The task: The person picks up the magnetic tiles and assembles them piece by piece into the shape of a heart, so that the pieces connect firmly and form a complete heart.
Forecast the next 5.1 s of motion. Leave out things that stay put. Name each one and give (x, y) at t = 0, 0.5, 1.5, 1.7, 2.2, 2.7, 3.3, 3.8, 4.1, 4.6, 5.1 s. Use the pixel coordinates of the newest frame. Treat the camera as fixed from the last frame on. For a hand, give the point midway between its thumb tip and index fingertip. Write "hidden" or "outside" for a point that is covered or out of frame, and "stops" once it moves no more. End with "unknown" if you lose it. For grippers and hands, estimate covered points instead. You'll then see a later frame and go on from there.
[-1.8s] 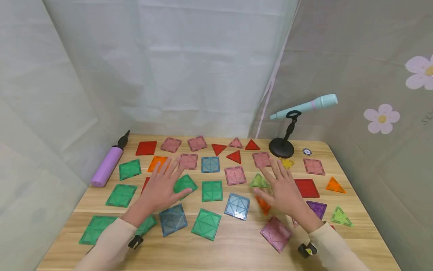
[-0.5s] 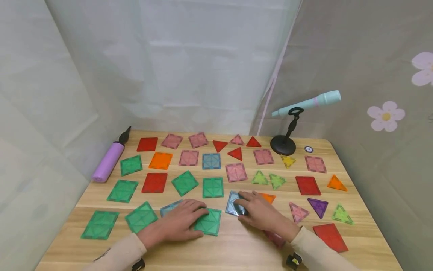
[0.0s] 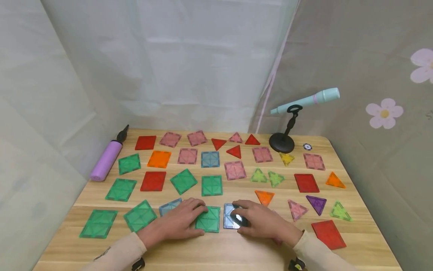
pink square magnetic tile: (235, 170) (235, 170) (235, 173) (235, 176) (235, 181) (235, 192) (235, 198) stops
green square magnetic tile: (212, 185) (212, 185) (212, 185) (212, 185) (212, 185) (212, 185) (212, 185) (211, 188) (213, 197) stops
right hand: (226, 224) (223, 222) (228, 185) (228, 183) (227, 183) (228, 195) (227, 203) stops

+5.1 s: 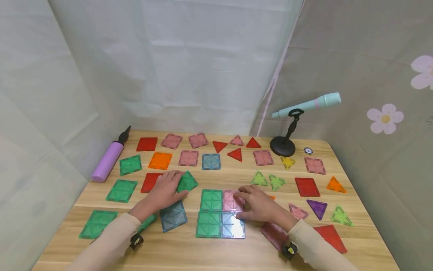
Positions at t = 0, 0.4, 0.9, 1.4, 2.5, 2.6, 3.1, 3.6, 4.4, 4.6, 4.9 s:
green square magnetic tile: (185, 183) (185, 183) (188, 179) (207, 179) (211, 183) stops
blue square magnetic tile: (211, 162) (211, 162) (211, 162) (211, 162) (211, 162) (211, 162) (211, 162) (221, 168) (230, 168) (233, 171) (235, 179)
left hand: (179, 183) (177, 182) (182, 176) (200, 177) (204, 185) stops
right hand: (227, 207) (227, 206) (227, 206) (227, 206) (227, 177) (223, 172) (211, 169) (218, 177) (227, 170) (230, 170) (232, 177)

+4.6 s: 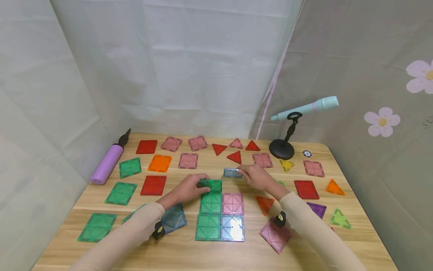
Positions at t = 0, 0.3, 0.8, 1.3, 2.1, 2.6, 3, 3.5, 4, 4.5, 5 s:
green square magnetic tile: (208, 227) (208, 227) (208, 227) (208, 227) (208, 227) (208, 227) (208, 227) (204, 221) (204, 211) (204, 211) (200, 208)
blue square magnetic tile: (233, 227) (233, 227) (233, 227) (233, 227) (233, 227) (233, 227) (233, 227) (228, 223) (227, 212) (226, 212) (222, 215)
pink square magnetic tile: (233, 203) (233, 203) (233, 203) (233, 203) (233, 203) (233, 203) (233, 203) (229, 199) (228, 191) (228, 190) (228, 194)
green square magnetic tile: (210, 202) (210, 202) (210, 202) (210, 202) (210, 202) (210, 202) (210, 202) (208, 198) (208, 189) stops
green square magnetic tile: (211, 185) (211, 186) (211, 186) (211, 186) (211, 186) (211, 186) (211, 186) (210, 182) (208, 174) (208, 174) (213, 173)
blue square magnetic tile: (233, 173) (234, 181) (234, 187) (234, 187) (233, 187) (234, 187) (233, 187) (231, 183) (229, 175) (229, 175) (232, 178)
blue square magnetic tile: (174, 218) (174, 218) (174, 218) (174, 218) (175, 217) (188, 199) (198, 197) (197, 192) (197, 183) (197, 182) (198, 179)
left hand: (203, 188) (203, 188) (203, 188) (189, 193) (175, 219) (183, 198) (192, 196) (191, 189) (190, 180) stops
right hand: (230, 172) (231, 179) (229, 187) (231, 188) (230, 187) (230, 187) (230, 187) (227, 184) (225, 176) (225, 175) (228, 179)

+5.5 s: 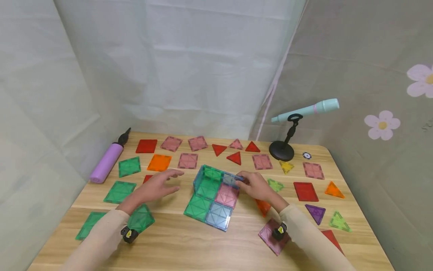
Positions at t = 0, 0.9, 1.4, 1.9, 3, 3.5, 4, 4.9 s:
green square magnetic tile: (198, 208) (198, 208) (198, 208) (198, 208) (198, 208) (196, 202) (193, 194) (194, 188)
blue square magnetic tile: (219, 216) (219, 216) (219, 216) (219, 216) (219, 216) (214, 214) (204, 212) (199, 208)
green square magnetic tile: (213, 174) (213, 174) (213, 174) (213, 174) (213, 174) (216, 171) (219, 172) (225, 171)
blue square magnetic tile: (232, 181) (233, 181) (233, 181) (233, 181) (232, 181) (233, 181) (233, 187) (233, 195)
blue square magnetic tile: (199, 178) (199, 178) (199, 178) (199, 178) (199, 178) (200, 173) (204, 169) (212, 167)
red square magnetic tile: (150, 181) (157, 188) (160, 187) (180, 192) (188, 196) (188, 189) (185, 178) (192, 172)
left hand: (173, 181) (154, 187) (157, 186) (173, 191) (181, 197) (179, 192) (178, 181) (182, 173)
right hand: (228, 183) (228, 182) (228, 182) (228, 182) (228, 182) (228, 183) (226, 190) (221, 173)

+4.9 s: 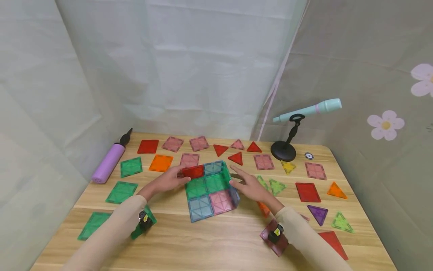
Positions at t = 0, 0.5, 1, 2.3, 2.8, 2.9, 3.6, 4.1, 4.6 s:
orange square magnetic tile: (161, 163) (163, 165) (163, 167) (185, 181) stops
green square magnetic tile: (144, 222) (144, 222) (144, 222) (144, 222) (144, 222) (144, 222) (144, 222) (143, 217) (161, 202)
left hand: (183, 173) (160, 164) (160, 168) (178, 180) (179, 178) (180, 178) (155, 206) (145, 215) (160, 201)

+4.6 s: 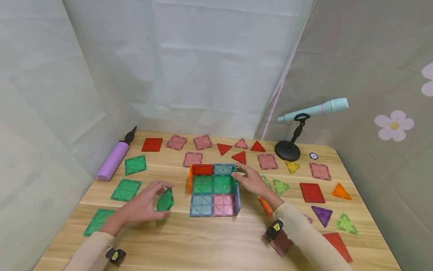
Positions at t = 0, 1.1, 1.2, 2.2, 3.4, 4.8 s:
green square magnetic tile: (202, 184) (204, 184) (205, 183) (214, 182) stops
blue square magnetic tile: (201, 205) (201, 204) (201, 204) (198, 197) stops
pink square magnetic tile: (223, 205) (223, 206) (223, 207) (213, 212) stops
green square magnetic tile: (223, 184) (223, 185) (225, 186) (228, 195) stops
green square magnetic tile: (234, 177) (236, 178) (236, 180) (238, 198) stops
blue square magnetic tile: (237, 200) (237, 201) (237, 203) (224, 216) stops
blue square magnetic tile: (224, 169) (226, 170) (228, 171) (236, 181) stops
red square magnetic tile: (203, 169) (205, 169) (207, 169) (221, 170) stops
orange square magnetic tile: (190, 178) (192, 176) (194, 175) (206, 170) stops
green square magnetic tile: (165, 200) (188, 198) (188, 197) (190, 183) stops
green square magnetic tile: (126, 190) (126, 190) (126, 190) (126, 190) (131, 192) (187, 200)
left hand: (164, 199) (181, 195) (182, 194) (178, 186) (127, 187) (180, 195)
right hand: (226, 168) (227, 170) (228, 171) (231, 178) stops

